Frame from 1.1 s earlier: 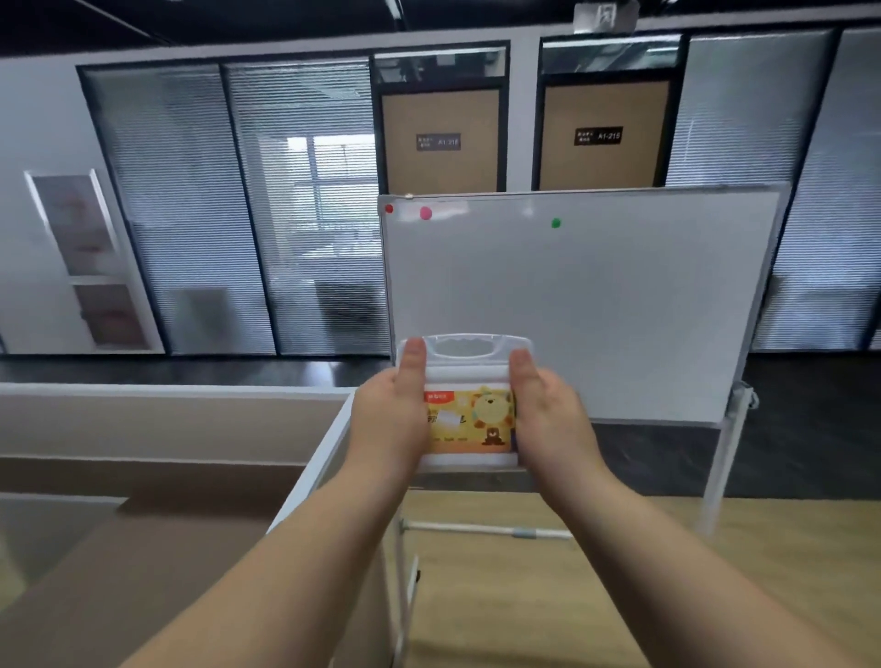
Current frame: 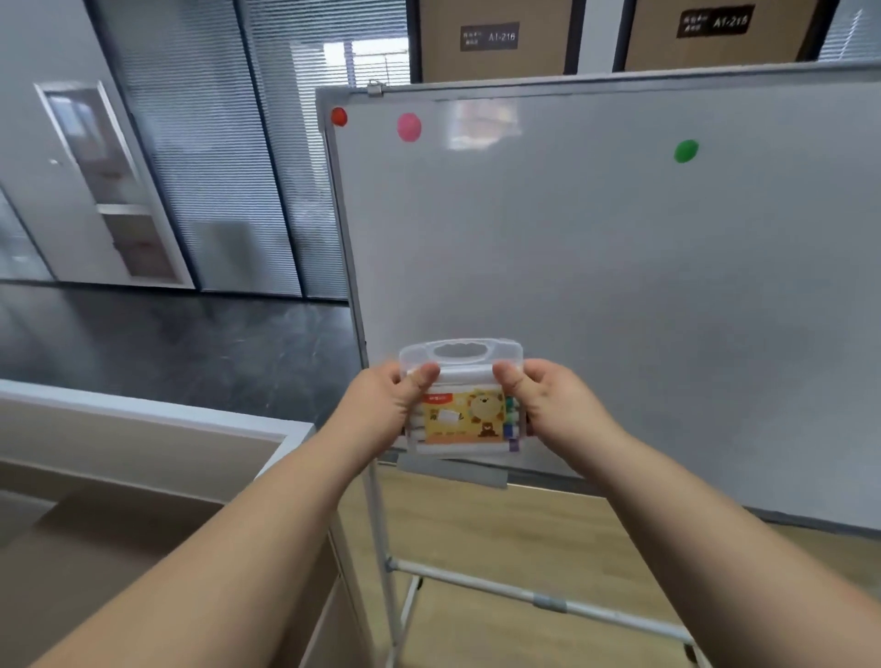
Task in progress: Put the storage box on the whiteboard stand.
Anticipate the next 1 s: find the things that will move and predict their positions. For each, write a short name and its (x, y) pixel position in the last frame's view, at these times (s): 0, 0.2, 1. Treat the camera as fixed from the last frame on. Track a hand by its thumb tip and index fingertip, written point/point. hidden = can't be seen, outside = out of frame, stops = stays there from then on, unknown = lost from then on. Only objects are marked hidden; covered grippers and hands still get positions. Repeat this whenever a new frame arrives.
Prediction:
clear plastic storage box with yellow label: (463, 401) (448, 404) (431, 433)
left hand: (446, 355)/(432, 393) (427, 379)/(419, 397) (413, 426)/(404, 428)
right hand: (494, 360)/(496, 394) (474, 378)/(484, 401) (450, 431)/(462, 432)

